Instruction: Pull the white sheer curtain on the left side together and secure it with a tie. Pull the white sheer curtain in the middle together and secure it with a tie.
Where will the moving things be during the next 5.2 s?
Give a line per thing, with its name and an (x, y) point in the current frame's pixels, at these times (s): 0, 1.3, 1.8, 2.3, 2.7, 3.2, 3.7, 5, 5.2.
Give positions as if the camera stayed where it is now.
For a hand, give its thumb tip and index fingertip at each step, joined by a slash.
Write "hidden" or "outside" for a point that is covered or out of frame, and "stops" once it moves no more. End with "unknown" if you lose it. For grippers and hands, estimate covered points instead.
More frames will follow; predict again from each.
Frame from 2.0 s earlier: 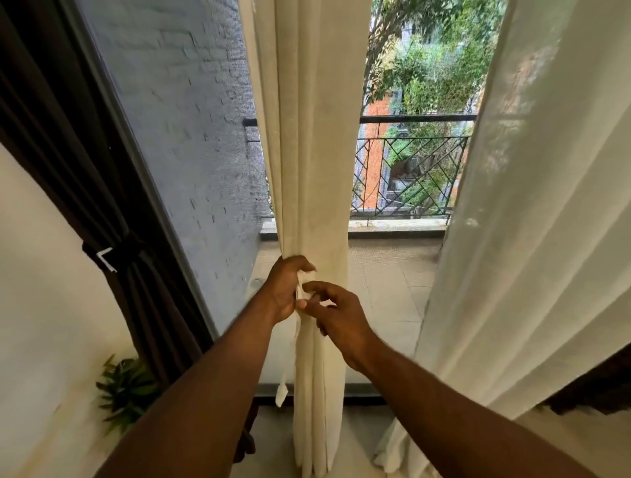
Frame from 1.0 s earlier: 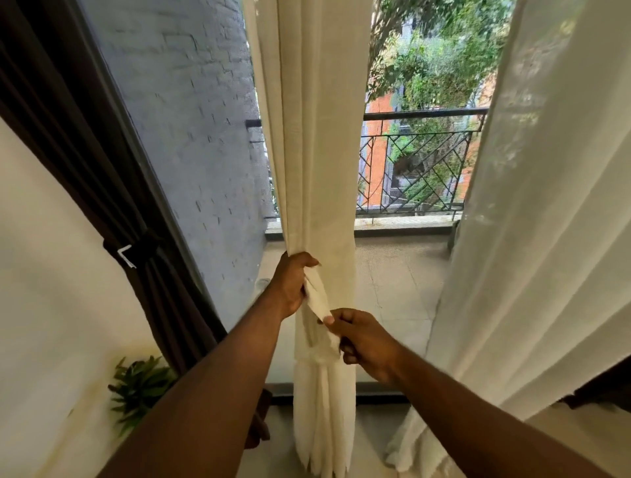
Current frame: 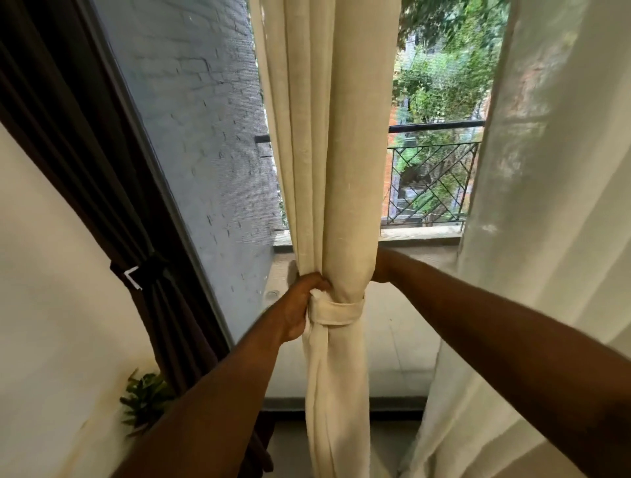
white sheer curtain: (333, 217) (332, 221) (339, 221) (325, 221) (321, 225) (326, 229) (321, 226) hidden hidden
white fabric curtain tie: (335, 310) (318, 304) (318, 295) (307, 296) (302, 301) (304, 293) (306, 281) hidden hidden
left hand: (330, 285)/(337, 277) (326, 318)/(309, 292) (309, 312)/(304, 296) (307, 311)/(288, 289) (296, 315)/(283, 292) (308, 316)/(298, 288) (321, 327)/(298, 278) unknown
right hand: (350, 260)/(340, 243) (320, 292)/(338, 300) (328, 287)/(349, 292) (311, 303)/(319, 307) (300, 309)/(310, 315) (311, 309)/(323, 311) (309, 299)/(307, 307) unknown

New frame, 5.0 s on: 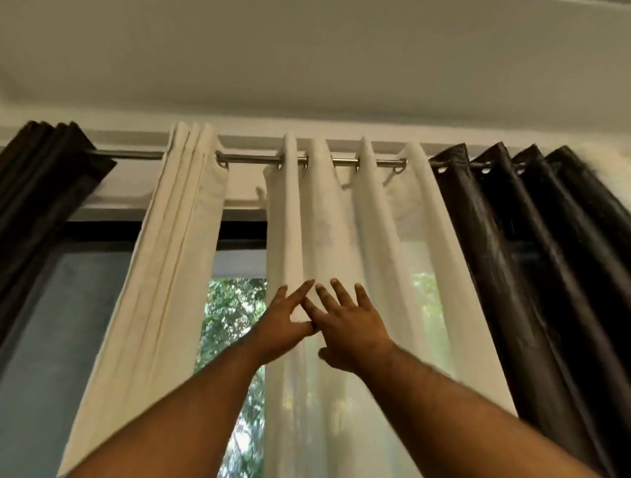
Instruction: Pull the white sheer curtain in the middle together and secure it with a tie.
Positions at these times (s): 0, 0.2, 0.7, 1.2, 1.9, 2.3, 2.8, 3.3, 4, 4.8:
white sheer curtain: (360, 276) (360, 276) (340, 276) (395, 270) (371, 277) (330, 279) (324, 284) (374, 277) (363, 278) (323, 285)
left hand: (322, 322)/(313, 274) (318, 292)/(314, 251) (311, 237)/(318, 220) (385, 227)/(395, 221) (354, 211)/(346, 219) (309, 209)/(302, 211) (309, 219)/(295, 200) (351, 218)/(350, 194) (345, 214)/(343, 190) (327, 223)/(322, 217)
right hand: (319, 340)/(304, 287) (324, 305)/(314, 260) (314, 237)/(321, 228) (387, 216)/(385, 211) (362, 227)/(358, 227) (329, 209)/(323, 199) (317, 209)/(312, 218) (410, 220)/(422, 200) (384, 215)/(381, 205) (321, 201)/(321, 204)

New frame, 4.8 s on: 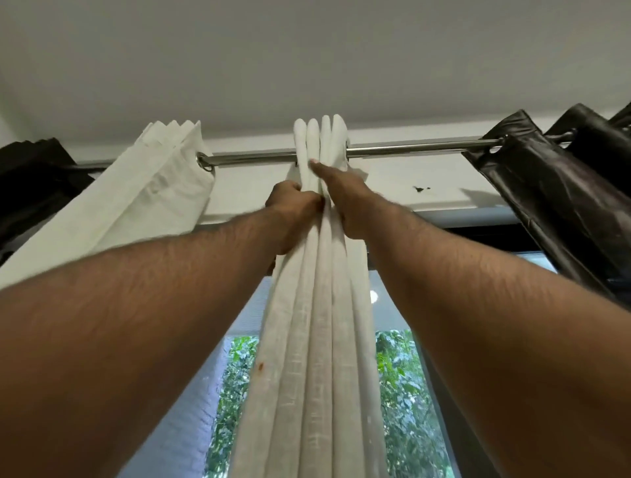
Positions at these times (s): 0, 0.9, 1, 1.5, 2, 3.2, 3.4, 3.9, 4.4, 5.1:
white sheer curtain: (317, 301) (424, 330) (427, 335) (477, 446) outside hidden hidden hidden hidden hidden
left hand: (323, 204)/(316, 198) (439, 235)/(430, 224) (437, 272)/(433, 254) outside/(450, 372) unknown
right hand: (308, 167)/(313, 178) (418, 233)/(407, 224) (417, 250)/(411, 241) outside outside unknown

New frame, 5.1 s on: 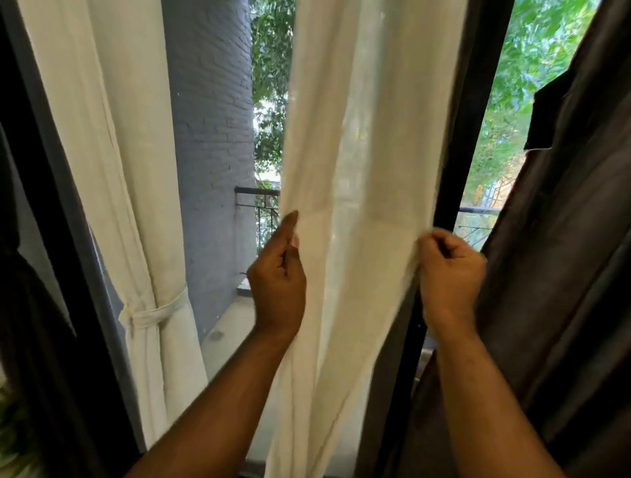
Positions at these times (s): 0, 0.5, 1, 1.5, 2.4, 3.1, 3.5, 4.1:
white sheer curtain: (355, 222) (344, 228) (333, 245) (331, 259) (330, 261) (324, 264) (309, 271) (298, 269)
left hand: (292, 242)/(288, 216) (328, 269)/(325, 241) (337, 329)/(333, 308) (328, 347)/(329, 334) (311, 349)/(306, 317) (333, 344)/(315, 330) (301, 319)/(300, 312) (290, 308)/(284, 296)
right hand: (422, 237)/(420, 223) (345, 244)/(339, 232) (333, 289)/(332, 275) (329, 331)/(322, 325) (338, 311)/(341, 286) (336, 307)/(334, 297) (341, 314)/(334, 300) (360, 327)/(377, 324)

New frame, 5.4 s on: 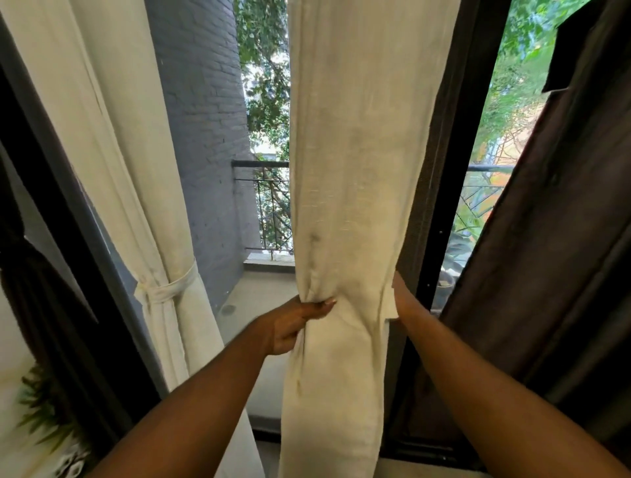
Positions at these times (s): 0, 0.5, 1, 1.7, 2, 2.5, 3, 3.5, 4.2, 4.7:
white sheer curtain: (348, 227) (349, 229) (339, 227) (348, 229) (354, 224) (356, 225) (345, 226) (337, 230) (335, 225) (336, 218)
white fabric curtain tie: (388, 304) (385, 293) (373, 295) (360, 306) (359, 283) (372, 287) (353, 291) (352, 289) (350, 292) (347, 280)
left hand: (337, 301)/(341, 293) (338, 300)/(346, 295) (342, 298)/(323, 266) (370, 334)/(358, 293) (365, 314)/(361, 280) (371, 293)/(355, 286) (356, 301)/(343, 284) (354, 303)/(345, 296) (354, 285)/(347, 287) (326, 272)/(328, 268)
right hand: (376, 281)/(368, 288) (363, 284)/(351, 282) (366, 289)/(365, 278) (369, 295)/(368, 275) (375, 296)/(371, 278) (373, 295)/(374, 288) (370, 294)/(374, 291) (358, 293)/(358, 291) (351, 288)/(351, 279) (358, 294)/(368, 276)

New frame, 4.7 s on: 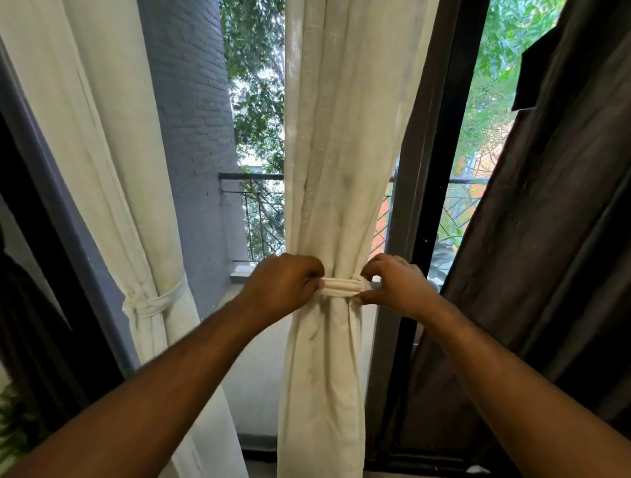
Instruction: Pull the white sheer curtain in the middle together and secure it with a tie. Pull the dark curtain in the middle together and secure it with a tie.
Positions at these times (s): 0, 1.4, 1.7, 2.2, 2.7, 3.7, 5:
white sheer curtain: (330, 227) outside stops
dark brown curtain: (547, 256) (547, 256) (547, 256) (547, 256) (547, 256) outside outside
left hand: (321, 279)/(322, 275) (353, 297)/(311, 260) (473, 297)/(463, 231) outside outside outside outside
right hand: (351, 300)/(361, 282) (385, 295)/(379, 260) (515, 266)/(493, 235) outside outside outside outside

